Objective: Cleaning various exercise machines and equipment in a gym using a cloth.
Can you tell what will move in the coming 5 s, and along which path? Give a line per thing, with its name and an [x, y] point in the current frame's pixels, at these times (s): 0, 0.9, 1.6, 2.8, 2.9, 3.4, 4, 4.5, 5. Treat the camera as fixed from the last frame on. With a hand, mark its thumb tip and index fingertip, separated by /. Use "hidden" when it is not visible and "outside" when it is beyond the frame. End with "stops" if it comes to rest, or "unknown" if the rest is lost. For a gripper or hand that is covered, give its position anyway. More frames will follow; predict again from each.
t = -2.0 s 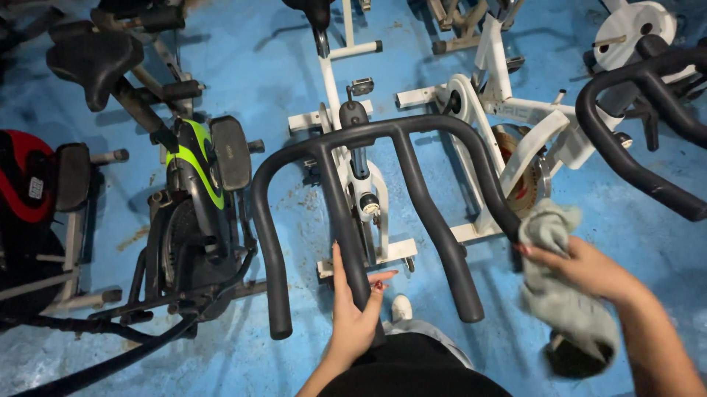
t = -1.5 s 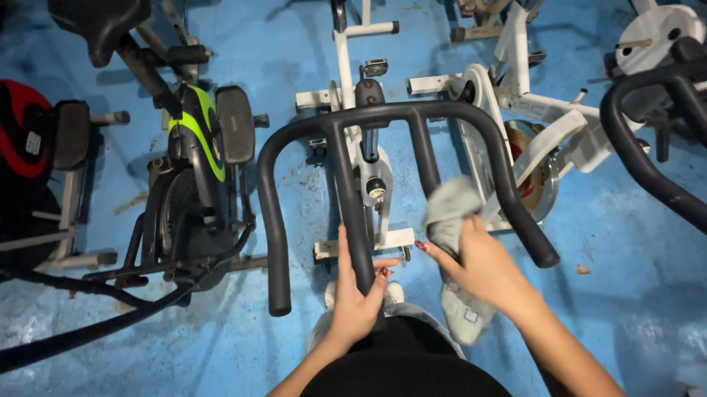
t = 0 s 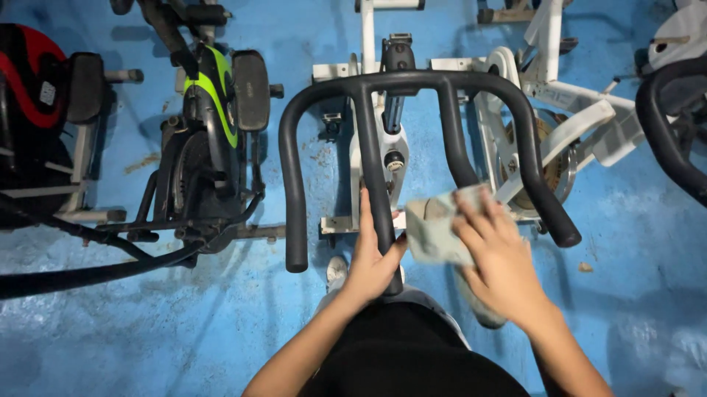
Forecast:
stained grey-green cloth: [451, 237] [367, 248] [388, 242] [288, 201] [289, 167] [368, 160] [364, 165] [336, 113] [350, 114]
left hand: [404, 237]/[361, 188] [287, 222]/[306, 215] [404, 250]/[356, 204] [285, 229]/[273, 198] [295, 191]/[280, 175] [356, 116]/[322, 103] [365, 149]/[321, 141] [352, 117]/[315, 114] [355, 108]/[351, 107]
right hand: [467, 260]/[452, 219] [388, 272]/[378, 217] [414, 225]/[398, 213] [432, 200]/[438, 159] [435, 200]/[437, 160] [441, 209]/[436, 174] [434, 202]/[432, 168] [434, 206]/[429, 172] [433, 210]/[427, 177]

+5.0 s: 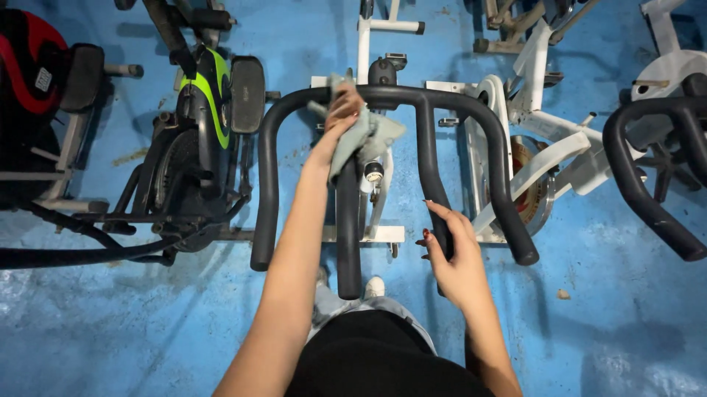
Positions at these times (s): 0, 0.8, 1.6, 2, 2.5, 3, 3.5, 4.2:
stained grey-green cloth: [358, 128] [357, 256] [357, 250] [340, 332] [360, 365] outside outside [695, 395]
left hand: [364, 122]/[360, 121] [366, 278]/[341, 262] [341, 217]/[336, 222] [358, 310]/[367, 301] [360, 338]/[374, 335] outside outside [592, 338]/[592, 305]
right hand: [429, 233]/[427, 199] [429, 241]/[424, 211] [422, 242]/[419, 211] [422, 241]/[420, 210] [452, 371]/[450, 342] outside outside [693, 371]/outside

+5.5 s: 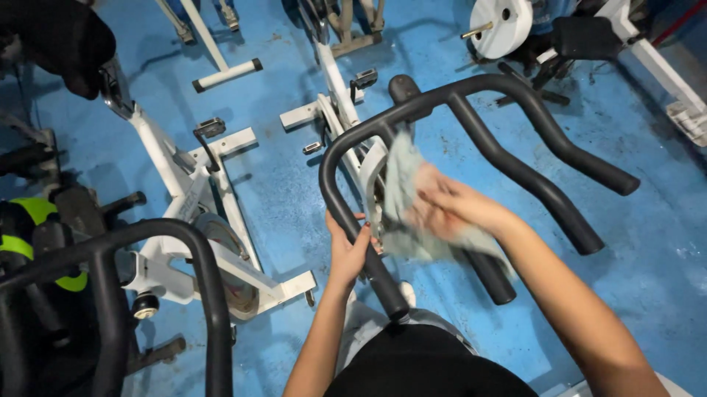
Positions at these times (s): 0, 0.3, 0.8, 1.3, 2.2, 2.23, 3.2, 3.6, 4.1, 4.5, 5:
stained grey-green cloth: [425, 212] [461, 222] [405, 177] [476, 285] [393, 173] [392, 172] [677, 318] [534, 194] [468, 128] [536, 190] [535, 179]
left hand: [366, 223]/[332, 204] [369, 227]/[341, 207] [373, 230]/[342, 209] [372, 225]/[341, 204] [354, 219]/[342, 215] [353, 218]/[342, 214] [363, 228]/[348, 219] [359, 227]/[349, 223] [357, 232]/[343, 225] [358, 228]/[342, 220] [368, 235]/[350, 222]
right hand: [413, 189]/[419, 179] [461, 279]/[471, 222] [387, 162]/[407, 151] [477, 273]/[453, 249] [378, 151]/[377, 160] [385, 146]/[381, 156] outside/[653, 298] [508, 216]/[526, 185] [459, 130]/[474, 99] [519, 195]/[534, 177] [506, 176]/[526, 175]

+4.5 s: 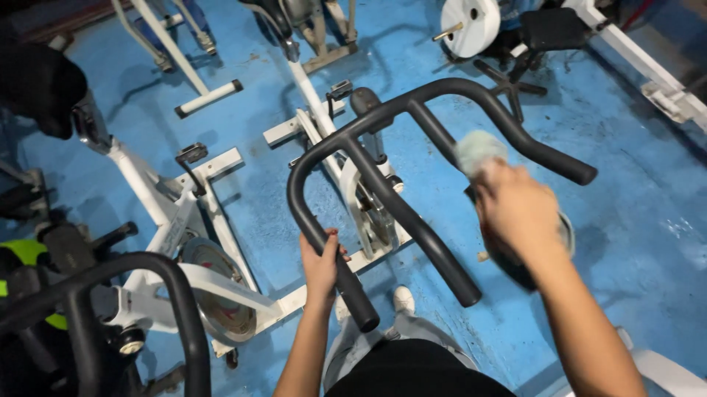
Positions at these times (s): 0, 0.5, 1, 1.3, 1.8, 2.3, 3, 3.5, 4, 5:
stained grey-green cloth: [495, 182] [495, 172] [461, 151] [513, 234] [463, 160] [461, 166] [602, 169] [498, 114] [484, 120] [578, 195]
left hand: [335, 234]/[320, 228] [345, 240]/[328, 229] [340, 233]/[326, 229] [333, 235]/[318, 229] [332, 234]/[316, 228] [331, 241]/[315, 236] [337, 240]/[317, 222] [347, 238]/[328, 219] [349, 234]/[339, 230] [345, 241]/[326, 222]
right hand: [480, 188]/[493, 170] [468, 172]/[487, 170] [441, 159]/[464, 145] [503, 208]/[528, 212] [434, 163]/[455, 152] [464, 188]/[470, 162] [605, 175]/[601, 163] [474, 122]/[497, 102] [465, 105]/[480, 92] [561, 185]/[576, 173]

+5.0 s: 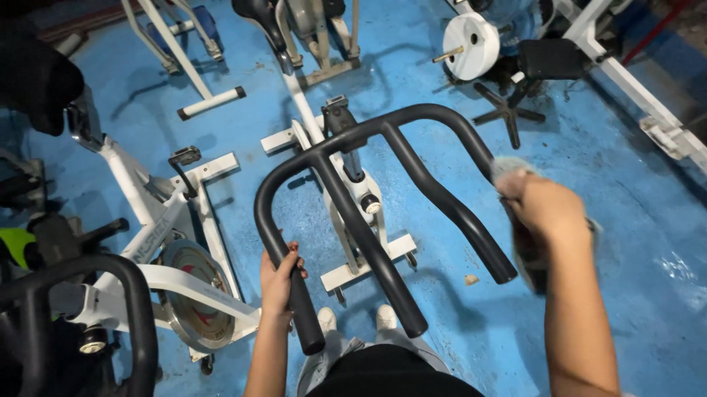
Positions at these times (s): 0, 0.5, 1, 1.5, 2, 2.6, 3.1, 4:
stained grey-green cloth: [525, 210] [425, 118] [344, 113] [279, 152] [253, 266] [230, 177] [297, 306] [565, 339]
left hand: [296, 251]/[281, 232] [289, 248]/[278, 244] [289, 236]/[280, 232] [296, 227]/[287, 224] [292, 265]/[302, 254] [270, 287]/[270, 273] [268, 284]/[270, 271] [561, 351]/[567, 330]
right hand: [508, 200]/[525, 189] [412, 103]/[424, 98] [357, 129]/[353, 112] [288, 170]/[281, 157] [254, 276]/[259, 267] [230, 183]/[246, 181] [297, 320]/[309, 314] [628, 324]/[615, 315]

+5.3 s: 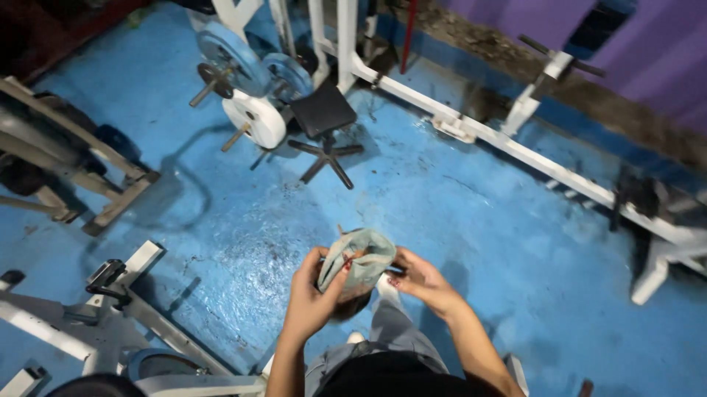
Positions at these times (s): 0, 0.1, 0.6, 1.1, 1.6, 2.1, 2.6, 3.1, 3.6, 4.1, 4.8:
stained grey-green cloth: [357, 270] [361, 256] [363, 206] [251, 201] [133, 165] [35, 124] [73, 84] [94, 68] outside [167, 44] [140, 4]
left hand: [345, 268]/[338, 268] [351, 249]/[344, 248] [353, 205]/[348, 198] [261, 221]/[232, 193] [119, 172]/[108, 147] [25, 121]/[26, 129] [43, 90]/[38, 90] [51, 53]/[58, 53] outside/[77, 6] [132, 59]/[138, 57] [135, 10]/outside
right hand: [394, 283]/[388, 248] [391, 267]/[380, 237] [369, 208]/[364, 212] [257, 186]/[254, 187] [159, 163]/[160, 160] [70, 128]/[71, 92] [90, 82]/[110, 85] [133, 82]/[140, 83] [139, 12]/[136, 6] [171, 71]/[173, 60] [150, 6]/outside

